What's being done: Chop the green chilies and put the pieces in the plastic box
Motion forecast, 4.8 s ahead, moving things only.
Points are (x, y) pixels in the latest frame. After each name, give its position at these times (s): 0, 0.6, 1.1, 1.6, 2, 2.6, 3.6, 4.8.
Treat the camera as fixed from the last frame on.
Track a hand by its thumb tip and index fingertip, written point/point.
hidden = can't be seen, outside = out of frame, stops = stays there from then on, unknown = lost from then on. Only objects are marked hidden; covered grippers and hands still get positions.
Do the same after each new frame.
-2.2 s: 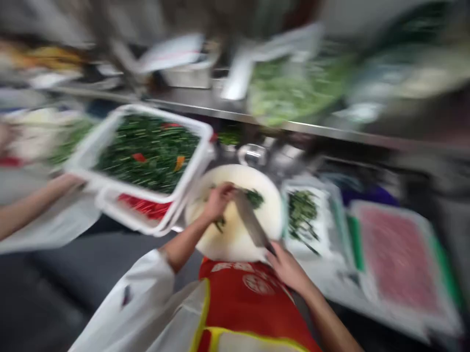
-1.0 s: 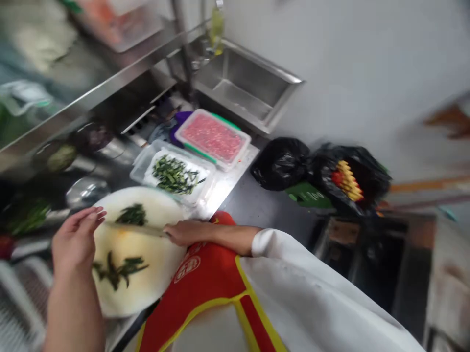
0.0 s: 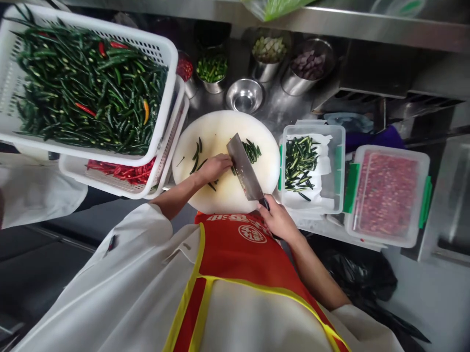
steel cleaver with black handle: (247, 173) (245, 173) (244, 183) (251, 176) (251, 179) (247, 181) (241, 165) (246, 170)
green chili: (201, 145) (201, 145) (201, 144) (229, 168) hidden hidden hidden hidden
left hand: (231, 166)/(233, 168) (233, 167)/(234, 169) (201, 145)/(206, 144) (228, 167)/(231, 169) (230, 168)/(232, 171) (196, 152)/(203, 151) (233, 168)/(235, 170) (226, 166)/(229, 168)
right hand: (259, 205)/(257, 201) (257, 205)/(255, 201) (262, 214)/(260, 211) (264, 209)/(262, 206) (264, 208)/(261, 204) (265, 212)/(264, 210) (258, 198)/(257, 196) (261, 204)/(260, 201)

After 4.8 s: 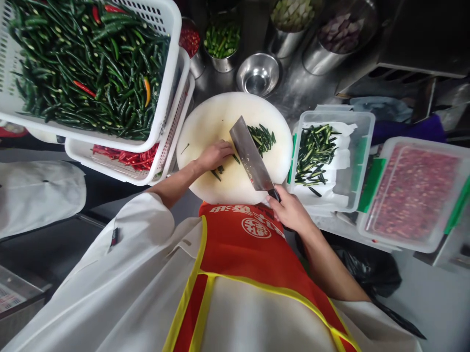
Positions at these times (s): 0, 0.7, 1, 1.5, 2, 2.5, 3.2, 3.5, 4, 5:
steel cleaver with black handle: (253, 160) (255, 161) (244, 146) (245, 164) (252, 164) (256, 169) (245, 168) (254, 164) (255, 167) (247, 167)
green chili: hidden hidden hidden (205, 150) (227, 152) hidden hidden hidden hidden hidden
left hand: (232, 155)/(235, 157) (233, 153)/(236, 157) (233, 154)/(235, 157) (208, 153)/(211, 150) (221, 149)/(224, 152) (233, 158)/(236, 162) (214, 158)/(219, 159) (224, 160)/(224, 164) (234, 157)/(236, 159) (222, 164)/(223, 166)
right hand: (267, 197)/(266, 194) (274, 195)/(274, 193) (257, 180)/(257, 178) (263, 197)/(262, 195) (267, 198)/(266, 195) (275, 203)/(271, 199) (264, 202)/(261, 200) (268, 199)/(266, 195) (271, 202)/(268, 197) (265, 200)/(263, 199)

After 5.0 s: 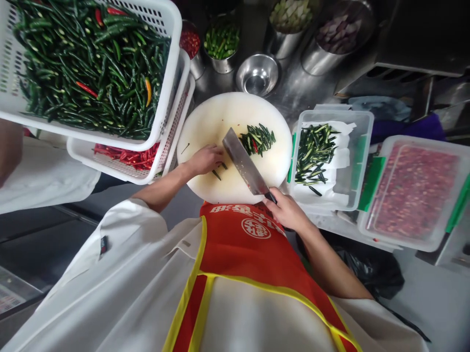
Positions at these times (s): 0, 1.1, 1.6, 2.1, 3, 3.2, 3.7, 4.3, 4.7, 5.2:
steel cleaver with black handle: (248, 166) (246, 152) (250, 170) (258, 171) (254, 166) (253, 166) (254, 172) (241, 159) (246, 165) (249, 171)
green chili: (217, 175) (217, 175) (217, 175) (217, 175) (225, 169) (234, 168) (225, 166) (217, 165) (211, 163) (231, 168)
left hand: (222, 163)/(223, 165) (232, 157)/(234, 158) (217, 158)/(222, 159) (234, 159)/(236, 162) (219, 165)/(223, 167) (228, 163)/(232, 164) (231, 163)/(234, 165) (232, 164)/(235, 165) (197, 161)/(206, 159) (228, 167)/(231, 168)
right hand: (265, 199)/(263, 197) (261, 184)/(260, 184) (267, 203)/(265, 201) (278, 204)/(274, 201) (269, 199)/(268, 198) (269, 200)/(268, 200) (273, 205)/(270, 203) (260, 190)/(259, 189) (264, 200)/(265, 202) (267, 205)/(265, 203)

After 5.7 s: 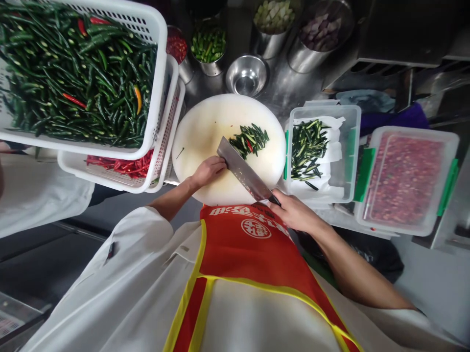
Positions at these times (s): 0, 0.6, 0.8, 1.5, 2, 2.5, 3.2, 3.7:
steel cleaver with black handle: (246, 172) (278, 142) (292, 158) (269, 164) (255, 170) (318, 184) (340, 175) (273, 167)
bunch of sliced green chilies: (249, 141) (244, 146) (251, 144) (254, 144) (245, 140) (337, 142) (321, 150) (321, 150)
green chili: hidden hidden hidden hidden hidden (245, 127) (247, 134) (238, 163)
left hand: (226, 169)/(229, 169) (228, 159)/(230, 159) (236, 142)/(238, 140) (254, 150)/(249, 130) (250, 142)/(244, 134) (340, 152)/(342, 136) (238, 136)/(243, 131) (228, 164)/(231, 163)
right hand: (270, 204)/(270, 204) (279, 182)/(285, 183) (286, 190)/(294, 192) (268, 196)/(274, 194) (260, 200)/(262, 194) (306, 223)/(312, 223) (317, 216)/(323, 220) (273, 205)/(278, 203)

